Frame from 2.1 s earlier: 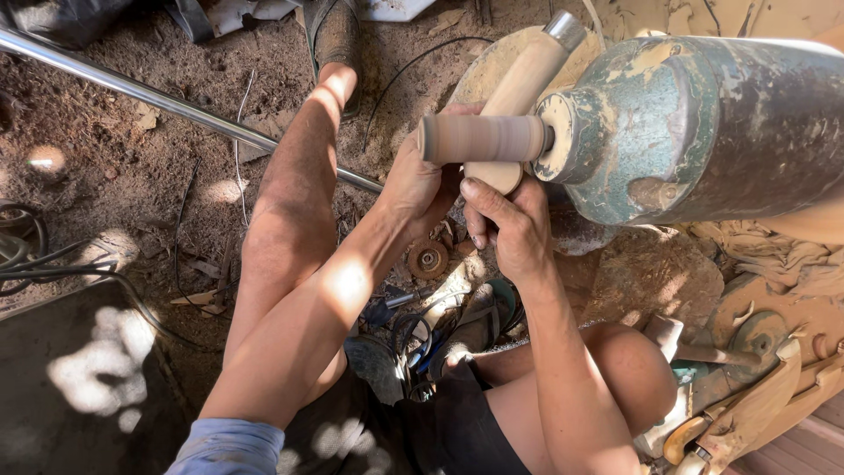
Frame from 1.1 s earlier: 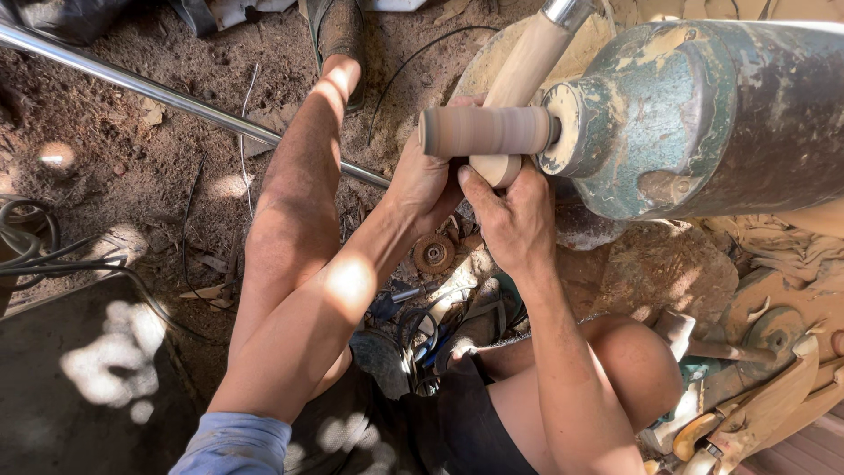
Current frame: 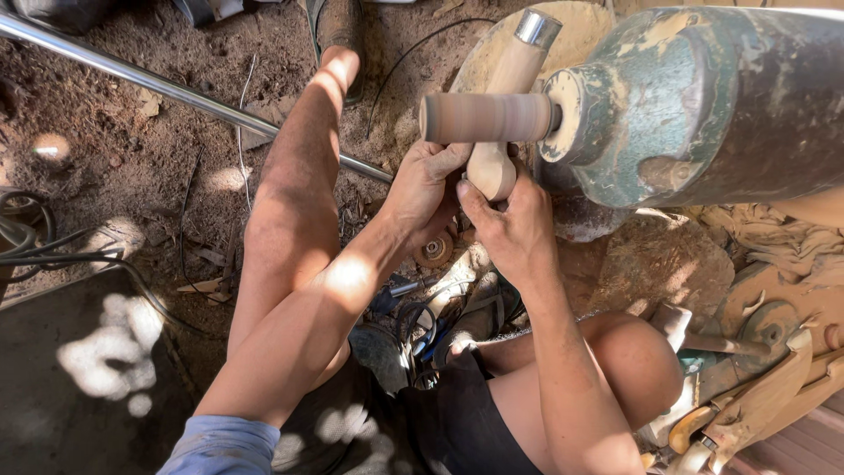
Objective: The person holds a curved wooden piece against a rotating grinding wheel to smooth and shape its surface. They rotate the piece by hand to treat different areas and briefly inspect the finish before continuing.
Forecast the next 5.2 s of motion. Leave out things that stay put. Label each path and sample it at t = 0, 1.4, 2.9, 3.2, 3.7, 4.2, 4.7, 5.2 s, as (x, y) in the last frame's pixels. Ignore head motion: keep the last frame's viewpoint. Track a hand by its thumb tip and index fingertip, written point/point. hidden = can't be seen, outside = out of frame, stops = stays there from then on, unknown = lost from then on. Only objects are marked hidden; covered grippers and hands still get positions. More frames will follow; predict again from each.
curved wooden handle with metal ferrule: (510, 88) (510, 83) (508, 81) (509, 87) (491, 84) (511, 77) (486, 149) (501, 83)
left hand: (469, 135)/(487, 137) (481, 108)/(488, 87) (485, 103)/(497, 80) (475, 138)/(483, 133) (472, 117)/(475, 91) (473, 92)/(492, 73) (462, 162)/(485, 144) (474, 131)/(476, 102)
right hand: (463, 181)/(471, 183) (471, 161)/(496, 141) (526, 157)/(495, 142) (519, 171)/(483, 157) (482, 175)/(460, 184) (464, 155)/(463, 169) (474, 208)/(470, 228) (482, 170)/(473, 208)

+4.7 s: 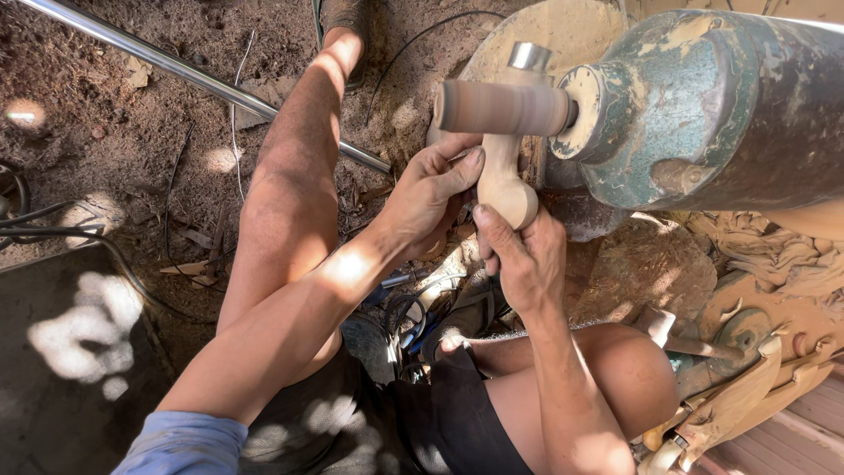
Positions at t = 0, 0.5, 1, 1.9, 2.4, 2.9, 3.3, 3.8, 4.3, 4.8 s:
curved wooden handle with metal ferrule: (501, 145) (522, 80) (499, 147) (511, 132) (534, 74) (525, 75) (519, 73) (488, 93) (522, 76) (527, 77)
left hand: (476, 157)/(499, 140) (489, 127)/(492, 98) (473, 172)/(492, 144) (486, 132)/(507, 133) (493, 71)/(519, 72) (489, 70)/(517, 76) (479, 68)/(505, 70) (477, 114)/(486, 89) (484, 75)/(514, 77) (485, 74)/(512, 70)
right hand: (487, 204)/(479, 224) (498, 166)/(484, 205) (502, 216)/(485, 247) (489, 186)/(479, 215) (472, 145)/(465, 175) (470, 145)/(464, 170) (467, 150)/(467, 172) (450, 175)/(475, 158) (470, 145)/(485, 129) (472, 144)/(496, 124)

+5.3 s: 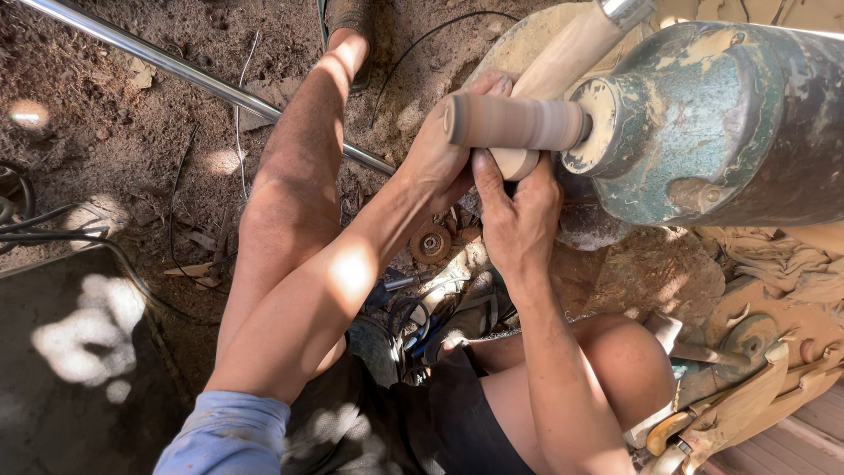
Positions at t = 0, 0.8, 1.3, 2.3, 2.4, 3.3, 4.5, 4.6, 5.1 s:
curved wooden handle with metal ferrule: (541, 84) (538, 84) (532, 84) (519, 82) (520, 83) (545, 89) (530, 86) (527, 84) (541, 85)
left hand: (501, 77)/(529, 82) (482, 102)/(500, 98) (487, 98)/(509, 91) (478, 106)/(481, 107) (481, 117)/(482, 108) (499, 99)/(511, 97) (493, 142)/(503, 97) (497, 119)/(512, 90) (500, 95)/(520, 72)
right hand: (482, 154)/(500, 136) (476, 160)/(473, 171) (475, 154)/(473, 161) (483, 162)/(479, 178) (485, 161)/(481, 177) (500, 161)/(492, 165) (489, 187)/(485, 191) (501, 189)/(483, 176) (511, 179)/(491, 174)

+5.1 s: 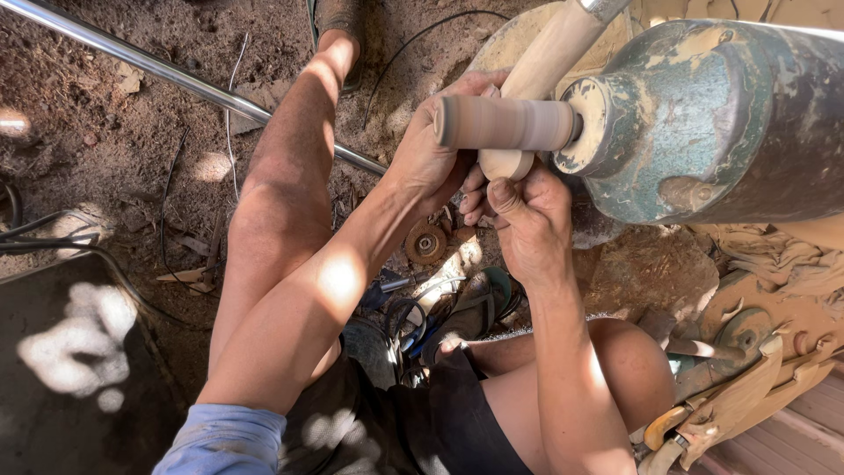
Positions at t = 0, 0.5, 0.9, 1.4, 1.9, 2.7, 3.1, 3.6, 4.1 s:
curved wooden handle with metal ferrule: (529, 83) (521, 81) (521, 81) (518, 82) (516, 74) (510, 71) (522, 81) (526, 82) (500, 158)
left hand: (488, 94)/(509, 70) (480, 91)/(501, 76) (487, 93)/(505, 73) (489, 120)/(490, 88) (492, 100)/(508, 76) (505, 110)/(520, 87) (495, 136)/(504, 118) (505, 112)/(514, 86) (476, 175)/(498, 164)
right hand: (500, 180)/(481, 175) (493, 174)/(479, 170) (497, 171)/(482, 165) (534, 172)/(496, 155) (535, 163)/(502, 149) (537, 158)/(508, 145) (537, 174)/(508, 160) (537, 171)/(507, 156) (520, 222)/(487, 208)

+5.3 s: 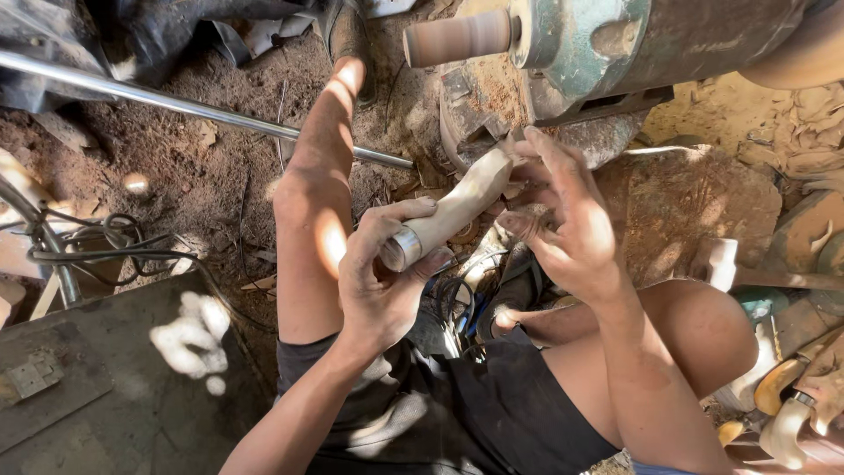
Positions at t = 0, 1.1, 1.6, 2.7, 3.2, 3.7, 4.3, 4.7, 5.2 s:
curved wooden handle with metal ferrule: (460, 206) (492, 217) (502, 207) (403, 169) (386, 147) (432, 45) (459, 29) stops
left hand: (449, 256)/(407, 221) (493, 273)/(462, 231) (496, 287)/(497, 259) (342, 175)/(342, 139) (377, 152)/(368, 113) (408, 64)/(434, 56) (434, 51)/(449, 56) (434, 40)/(452, 54) (433, 44)/(452, 40)
right hand: (501, 224)/(539, 129) (551, 161)/(512, 136) (561, 162)/(510, 143) (470, 170)/(456, 151) (436, 184)/(433, 158) (460, 115)/(430, 112) (482, 95)/(456, 77) (487, 89)/(464, 69) (484, 89)/(463, 74)

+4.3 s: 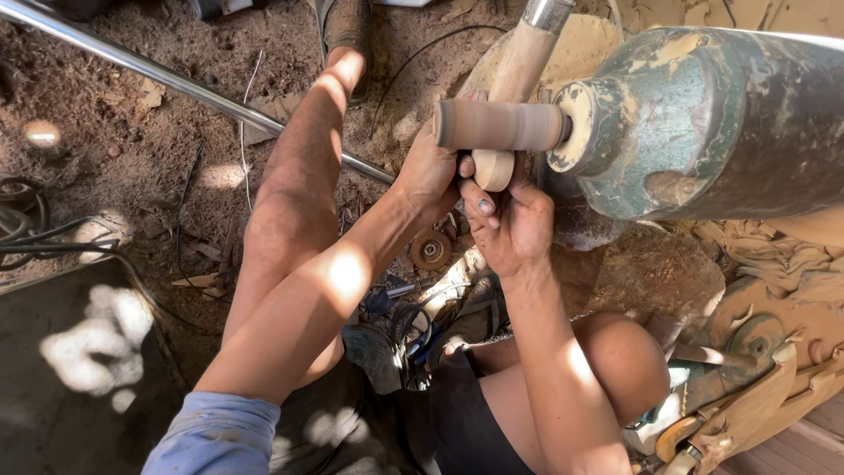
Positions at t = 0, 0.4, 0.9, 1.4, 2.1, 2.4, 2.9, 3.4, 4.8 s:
left hand: (475, 106)/(488, 113) (480, 96)/(494, 116) (476, 99)/(495, 96) (477, 96)/(498, 94) (476, 125)/(481, 139) (480, 119)/(491, 122) (475, 89)/(498, 84) (480, 105)/(496, 111) (468, 118)/(488, 117)
right hand: (515, 170)/(492, 143) (524, 171)/(504, 138) (519, 166)/(499, 140) (518, 162)/(500, 141) (508, 183)/(487, 156) (515, 172)/(496, 151) (516, 160)/(491, 143) (519, 170)/(497, 148) (502, 186)/(472, 187)

